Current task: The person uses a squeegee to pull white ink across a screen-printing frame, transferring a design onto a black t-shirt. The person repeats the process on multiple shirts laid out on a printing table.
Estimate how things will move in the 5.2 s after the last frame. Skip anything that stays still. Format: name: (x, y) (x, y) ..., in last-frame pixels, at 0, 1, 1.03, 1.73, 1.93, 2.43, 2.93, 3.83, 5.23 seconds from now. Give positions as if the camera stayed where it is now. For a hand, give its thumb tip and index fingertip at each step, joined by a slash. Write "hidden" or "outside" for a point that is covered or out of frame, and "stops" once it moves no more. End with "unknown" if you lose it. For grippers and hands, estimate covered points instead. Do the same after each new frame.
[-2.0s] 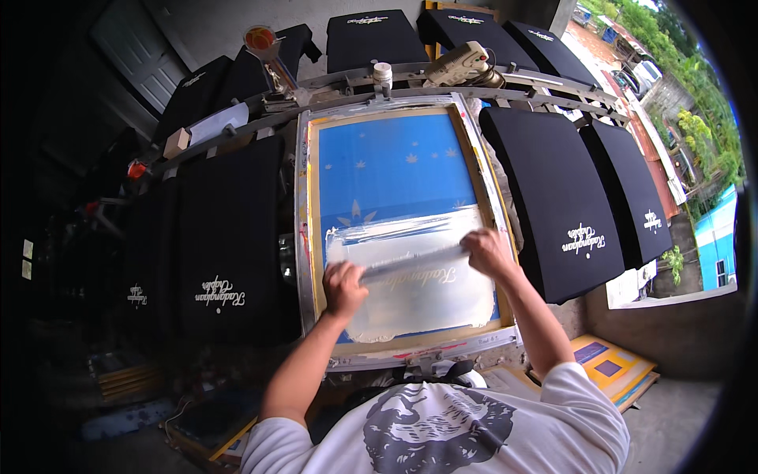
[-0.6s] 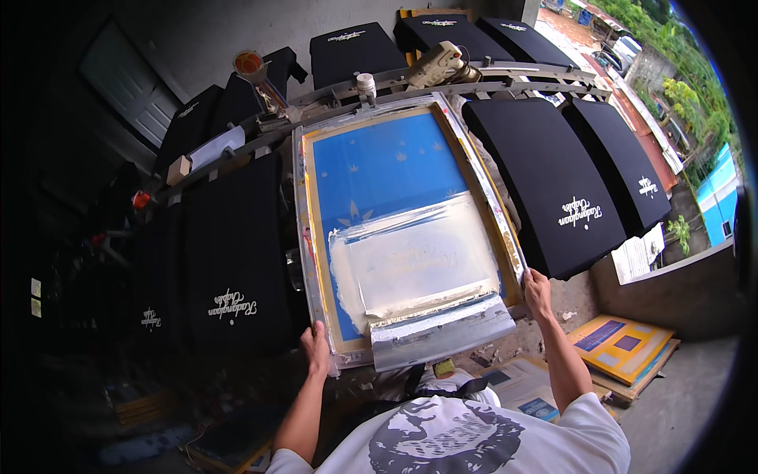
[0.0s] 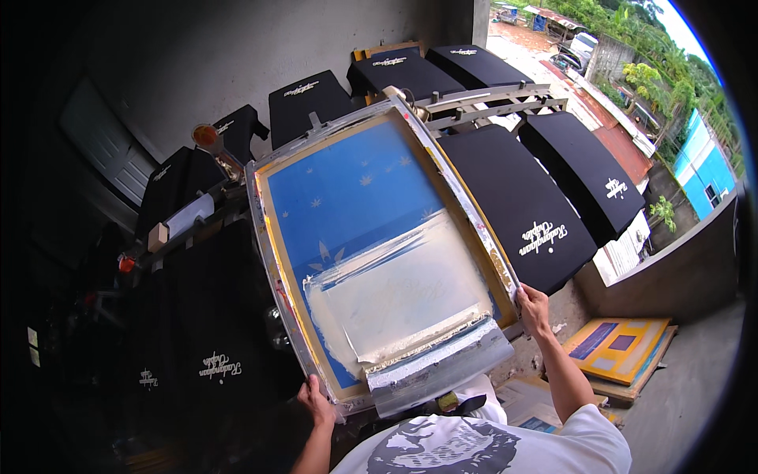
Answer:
screen-printing frame with blue mesh: (377, 241) (497, 218) (498, 217) (514, 207) (512, 205) (506, 208) (499, 209) (512, 206) (512, 206)
aluminum-handled squeegee: (439, 366) (439, 366) (439, 366) (439, 366) (439, 366) (439, 366) (439, 366) (519, 284) (524, 291)
left hand: (311, 375)/(320, 378) (440, 343)/(448, 357) (444, 341)/(452, 355) (474, 321)/(480, 338) (470, 317)/(474, 334) (461, 317)/(464, 329) (459, 314)/(458, 328) (520, 287)/(527, 277) (523, 286)/(528, 278)
right hand: (519, 288)/(515, 283) (593, 262)/(589, 259) (594, 259)/(589, 256) (599, 239)/(593, 240) (599, 238)/(593, 238) (598, 238)/(592, 237) (593, 240)/(587, 239) (581, 245)/(577, 240) (584, 241)/(581, 241)

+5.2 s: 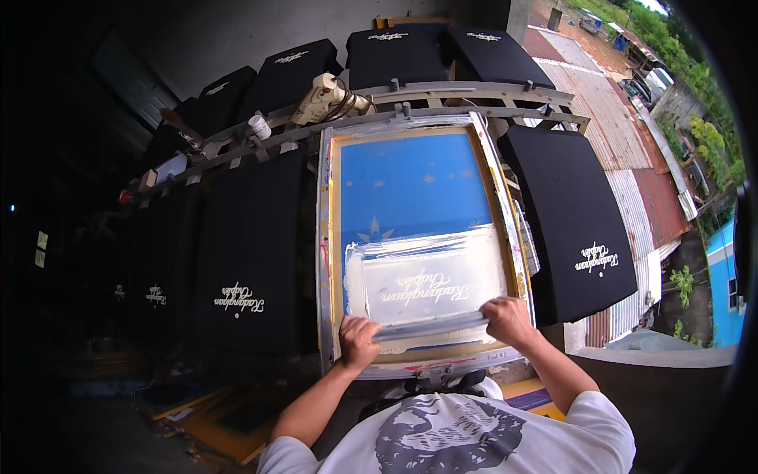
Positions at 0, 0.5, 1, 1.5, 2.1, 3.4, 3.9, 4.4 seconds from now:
screen-printing frame with blue mesh: (422, 235) (422, 235) (422, 235) (424, 236) (447, 229) (575, 224) (575, 222) (585, 223)
aluminum-handled squeegee: (430, 326) (431, 338) (433, 345) (441, 346) (441, 346) (441, 346) (441, 346) (551, 328)
left hand: (371, 330)/(377, 326) (374, 342)/(380, 338) (377, 365)/(387, 358) (323, 326)/(330, 333) (336, 336)/(342, 351) (507, 315)/(507, 329) (506, 311)/(503, 323) (570, 338)/(576, 325)
right hand: (491, 313)/(486, 312) (488, 331)/(481, 319) (493, 354)/(488, 342) (538, 315)/(538, 306) (553, 304)/(552, 299) (636, 283)/(633, 280) (634, 279)/(633, 279) (627, 312)/(626, 298)

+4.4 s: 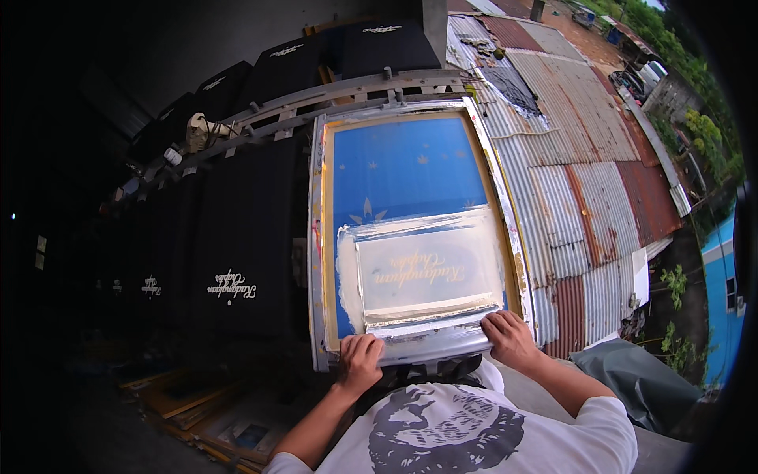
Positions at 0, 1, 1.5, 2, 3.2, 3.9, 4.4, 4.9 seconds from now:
screen-printing frame with blue mesh: (416, 223) (416, 223) (416, 223) (416, 223) (420, 219) (374, 216) (200, 260) (162, 308)
aluminum-handled squeegee: (432, 340) (425, 284) (436, 331) (431, 309) (317, 297) stops
left hand: (374, 358)/(381, 345) (364, 289)/(369, 288) (371, 327)/(378, 322) (372, 315)/(376, 311) (315, 317)/(322, 327) (295, 350)/(302, 367) (204, 395)/(216, 402) (164, 389)/(171, 393)
right hand: (493, 340)/(485, 322) (491, 271)/(485, 269) (498, 308)/(490, 304) (492, 296)/(485, 288) (535, 294)/(529, 303) (530, 285)/(525, 297) (340, 240)/(345, 252) (207, 274)/(216, 271)

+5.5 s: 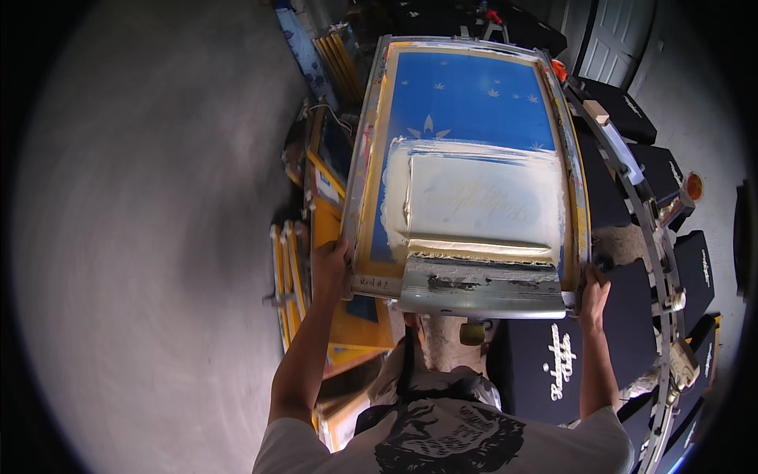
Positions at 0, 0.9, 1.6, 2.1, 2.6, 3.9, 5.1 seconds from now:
screen-printing frame with blue mesh: (471, 161) (427, 67) (462, 36) (483, 34) (490, 33) (532, 30) (530, 27)
left hand: (340, 235)/(346, 249) (348, 111)/(351, 115) (391, 40)/(393, 43) (419, 30)/(420, 32) (433, 26)/(435, 28) (485, 14)/(486, 16) (481, 9)/(483, 12)
right hand: (589, 261)/(581, 270) (507, 124)/(506, 128) (504, 81)/(509, 87) (509, 75)/(513, 81) (516, 73)/(518, 78) (534, 64)/(537, 67) (531, 58)/(535, 62)

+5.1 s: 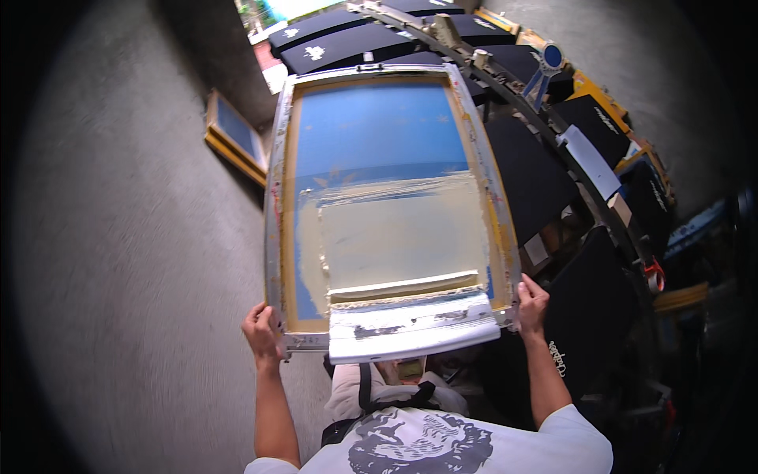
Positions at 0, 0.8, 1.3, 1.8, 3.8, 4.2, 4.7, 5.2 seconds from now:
screen-printing frame with blue mesh: (388, 196) (382, 178) (375, 178) (377, 178) (409, 227) (407, 221) stops
aluminum-handled squeegee: (412, 325) (412, 325) (412, 325) (412, 325) (412, 325) (412, 325) (412, 325) (400, 292)
left hand: (266, 307)/(269, 301) (260, 305)/(264, 298) (257, 309)/(260, 302) (260, 304)/(262, 297) (281, 262)/(275, 262) (280, 259)/(272, 260) (280, 273)/(280, 261) (326, 294)/(336, 284)
right hand: (520, 283)/(519, 272) (519, 275)/(516, 265) (510, 276)/(509, 268) (510, 272)/(509, 263) (469, 334)/(471, 331) (467, 333)/(470, 329) (452, 336)/(464, 326) (430, 322)/(429, 317)

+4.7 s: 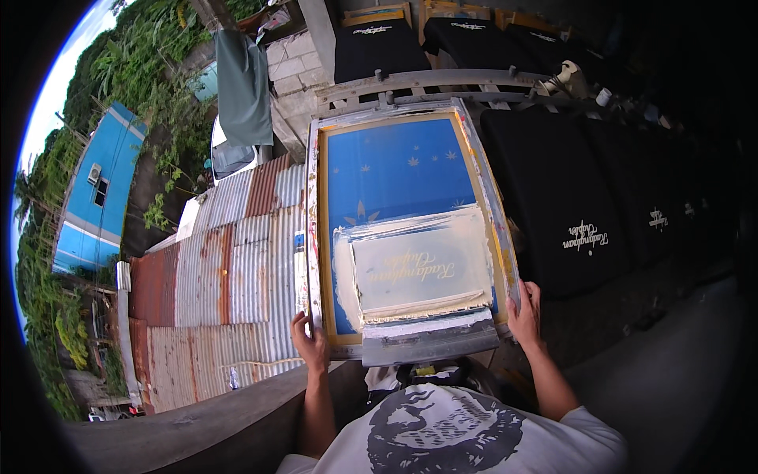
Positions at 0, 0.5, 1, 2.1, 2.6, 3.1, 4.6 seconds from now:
aluminum-handled squeegee: (429, 337) (416, 308) (407, 226) (409, 283) (392, 297) (414, 224) (408, 328)
left hand: (319, 329)/(314, 318) (369, 327)/(372, 315) (356, 247)/(360, 243) (360, 297)/(362, 291) (352, 318)/(353, 312) (365, 241)/(369, 235) (361, 340)/(364, 325)
right hand: (509, 305)/(516, 289) (479, 305)/(475, 301) (473, 236)/(471, 237) (476, 280)/(474, 281) (460, 285)/(458, 285) (478, 223)/(475, 224) (476, 319)/(471, 316)

